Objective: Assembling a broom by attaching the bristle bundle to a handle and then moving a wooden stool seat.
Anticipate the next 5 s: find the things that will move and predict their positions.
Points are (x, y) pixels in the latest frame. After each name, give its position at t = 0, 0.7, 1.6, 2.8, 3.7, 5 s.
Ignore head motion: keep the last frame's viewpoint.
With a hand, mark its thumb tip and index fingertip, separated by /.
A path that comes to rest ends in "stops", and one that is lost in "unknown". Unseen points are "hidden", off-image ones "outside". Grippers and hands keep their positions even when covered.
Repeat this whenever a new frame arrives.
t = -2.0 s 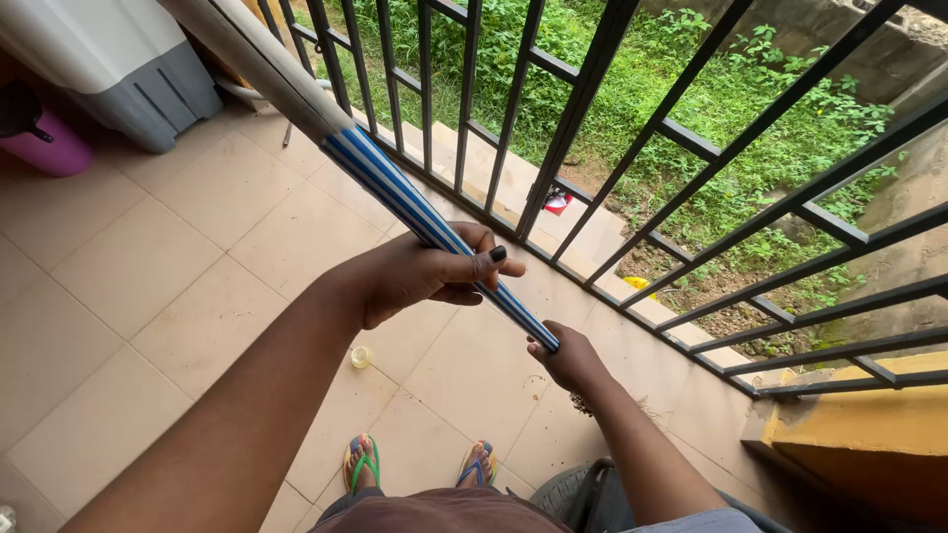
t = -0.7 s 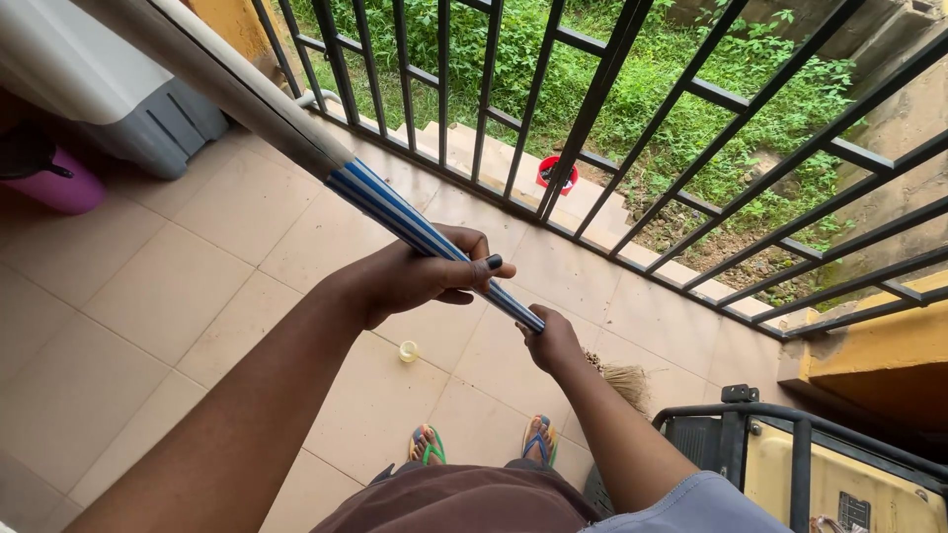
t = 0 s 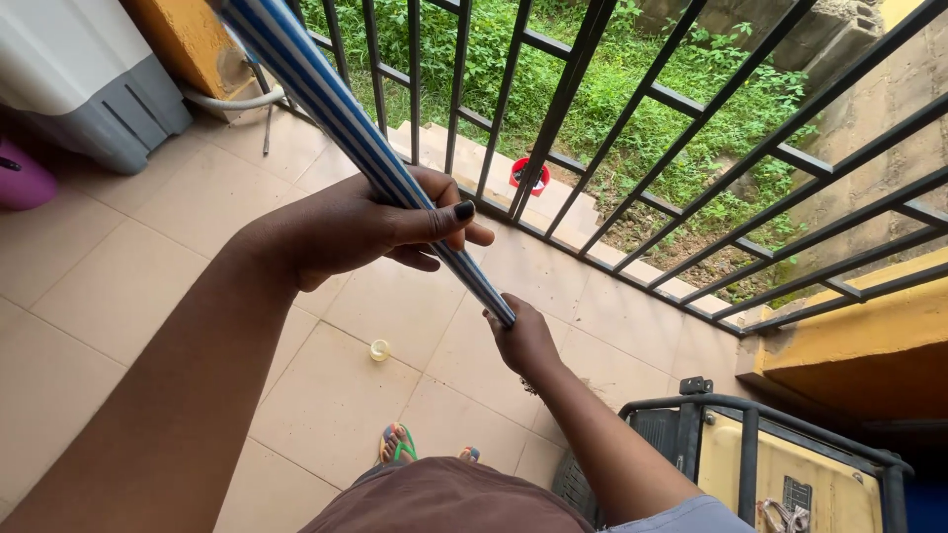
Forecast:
straw broom with blue striped handle: (447, 252) (392, 197) (415, 213) (332, 228) (351, 208) (389, 194)
left hand: (463, 212)/(455, 241) (347, 100)/(342, 136) (423, 155)/(422, 186) (236, 161)/(239, 196) (266, 120)/(260, 158) (391, 141)/(371, 167)
right hand: (492, 316)/(490, 316) (452, 257)/(449, 259) (452, 268)/(446, 270) (418, 289)/(417, 288) (411, 269)/(408, 269) (399, 253)/(415, 262)

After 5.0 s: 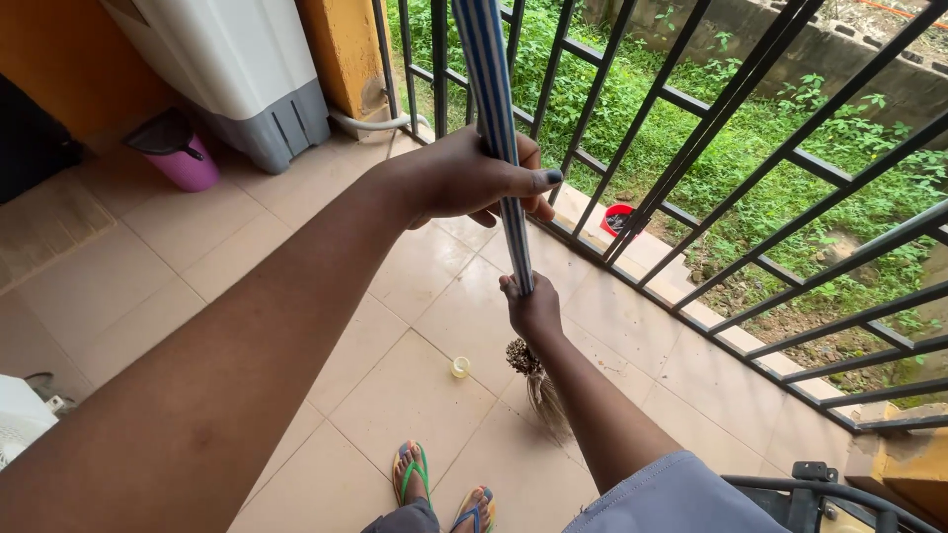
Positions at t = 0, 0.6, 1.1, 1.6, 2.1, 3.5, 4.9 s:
straw broom with blue striped handle: (512, 222) (663, 206) (575, 192) (507, 288) (442, 343) (345, 360) (371, 303)
left hand: (552, 176)/(527, 196) (468, 182)/(474, 180) (460, 239)/(467, 255) (406, 316)/(407, 324) (344, 373)/(331, 367) (274, 367)/(279, 364) (230, 342)/(236, 340)
right hand: (499, 278)/(510, 289) (622, 192)/(616, 203) (549, 160)/(535, 174) (493, 248)/(479, 260) (405, 339)/(386, 348) (333, 375)/(338, 359) (359, 317)/(366, 306)

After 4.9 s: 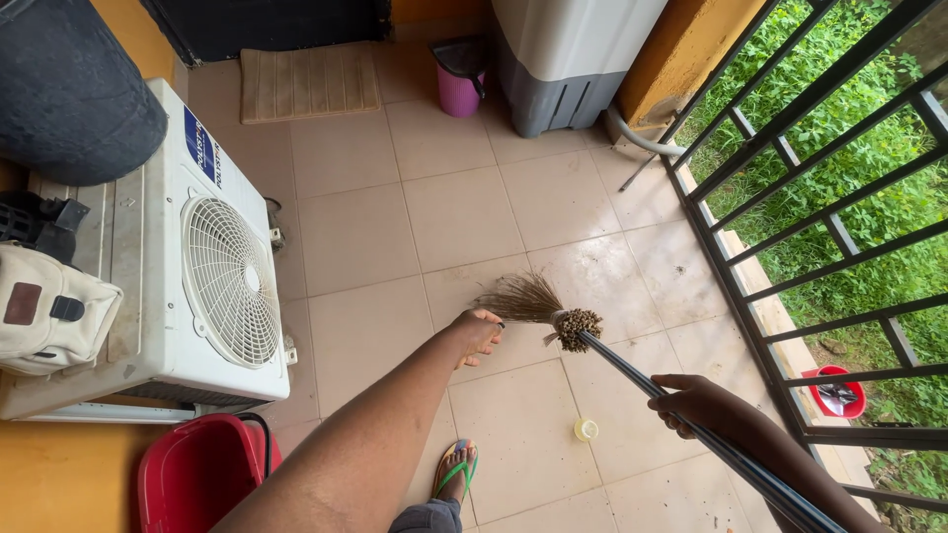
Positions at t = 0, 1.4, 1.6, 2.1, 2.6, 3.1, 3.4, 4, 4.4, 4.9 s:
straw broom with blue striped handle: (664, 397) (675, 340) (622, 327) (647, 328) (612, 292) (574, 313) (594, 279) (597, 314) (627, 330) (668, 319)
left hand: (500, 332)/(500, 327) (509, 296)/(507, 294) (520, 293)/(519, 289) (538, 279)/(537, 276) (563, 262)/(554, 268) (533, 285)/(538, 287) (540, 249)/(540, 247) (550, 271)/(550, 273) (611, 310)/(611, 313) (635, 281)/(628, 284)
right hand: (650, 408)/(646, 387) (666, 347)/(659, 333) (606, 331)/(602, 309) (635, 332)/(628, 315) (598, 296)/(587, 273) (548, 299)/(545, 287) (568, 251)/(563, 236) (586, 298)/(583, 296) (629, 335)/(620, 326) (671, 333)/(660, 304)

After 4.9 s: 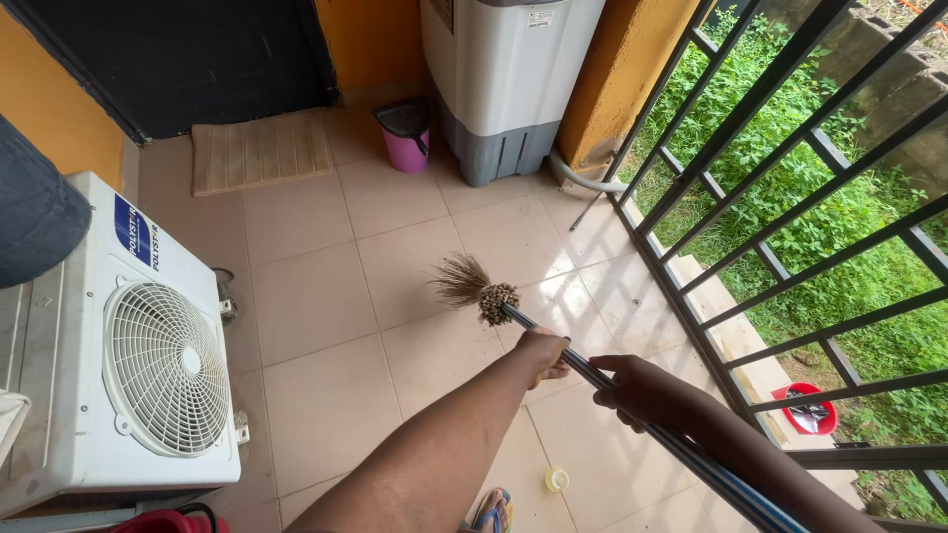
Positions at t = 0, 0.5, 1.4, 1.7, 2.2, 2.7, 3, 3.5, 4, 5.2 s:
straw broom with blue striped handle: (600, 381) (531, 405) (529, 355) (506, 343) (639, 355) (543, 321) (587, 340) (620, 346) (619, 348) (699, 343)
left hand: (568, 342)/(563, 344) (502, 376)/(505, 378) (506, 319)/(486, 324) (478, 324)/(482, 330) (556, 318)/(557, 319) (524, 292)/(505, 286) (560, 320)/(562, 322) (573, 317)/(573, 318) (571, 318)/(571, 318) (570, 308)/(567, 308)
right hand: (597, 399)/(588, 367) (528, 420)/(520, 393) (517, 368)/(506, 340) (498, 352)/(495, 329) (628, 361)/(632, 339) (526, 324)/(526, 301) (578, 347)/(578, 329) (614, 355)/(611, 337) (610, 354)/(608, 335) (691, 349)/(691, 329)

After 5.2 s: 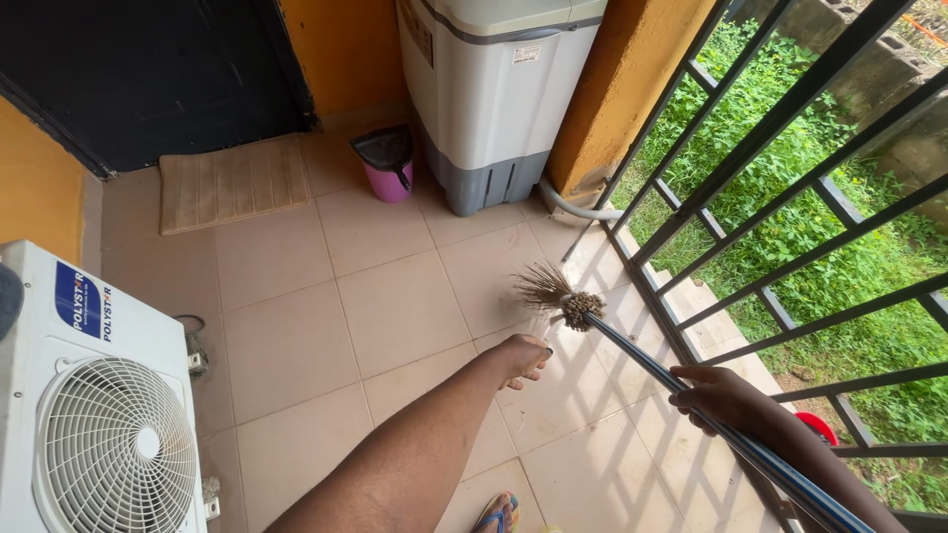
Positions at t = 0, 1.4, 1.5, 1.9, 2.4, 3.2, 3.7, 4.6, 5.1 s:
straw broom with blue striped handle: (684, 392) (584, 307) (584, 316) (644, 395) (648, 274) (730, 366) (690, 289) (662, 325) (681, 408)
left hand: (551, 353)/(548, 350) (527, 280)/(530, 283) (522, 280)/(524, 282) (518, 278)/(520, 279) (524, 259)/(525, 259) (548, 272)/(546, 273) (544, 272)/(543, 273) (553, 277)/(553, 282) (542, 284)/(545, 285)
right hand: (677, 402)/(676, 375) (571, 310)/(575, 293) (571, 317)/(577, 304) (636, 396)/(640, 386) (640, 272)/(641, 260) (726, 371)/(720, 360) (685, 285)/(682, 281) (652, 326)/(657, 309) (669, 407)/(670, 393)

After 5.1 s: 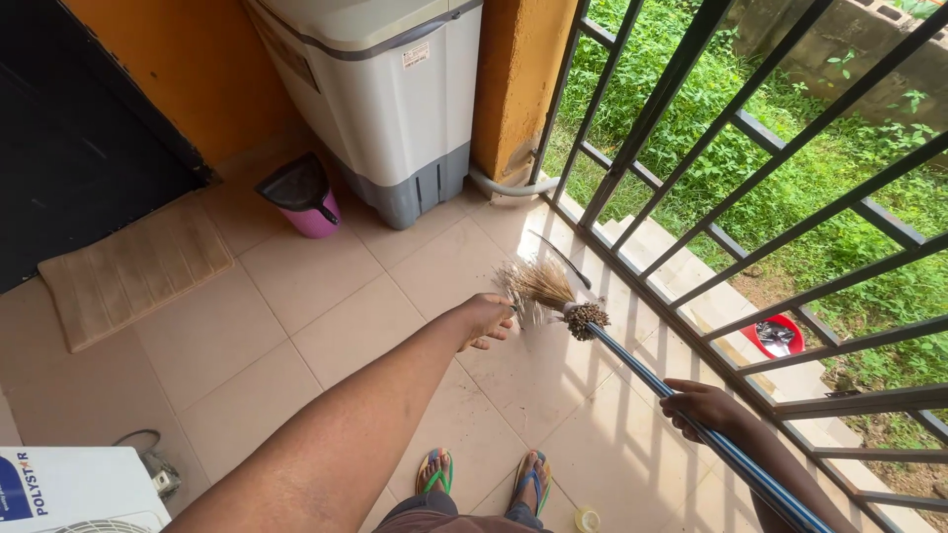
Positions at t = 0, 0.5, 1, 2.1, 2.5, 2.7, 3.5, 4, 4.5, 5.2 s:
straw broom with blue striped handle: (674, 398) (665, 366) (663, 375) (615, 448) (692, 453) (703, 443) (638, 488) (735, 479) outside (734, 477)
left hand: (513, 314)/(516, 310) (511, 310)/(512, 305) (486, 319)/(489, 314) (510, 315)/(511, 312) (493, 310)/(497, 306) (497, 303)/(499, 300) (481, 313)/(486, 307) (513, 323)/(515, 322) (542, 367)/(538, 363) (516, 390)/(513, 379)
right hand: (663, 402)/(660, 384) (654, 377)/(651, 344) (655, 373)/(651, 359) (606, 452)/(602, 428) (683, 457)/(682, 437) (697, 445)/(694, 425) (631, 498)/(631, 469) (725, 487)/(723, 458) outside/(632, 502) (729, 491)/(711, 450)

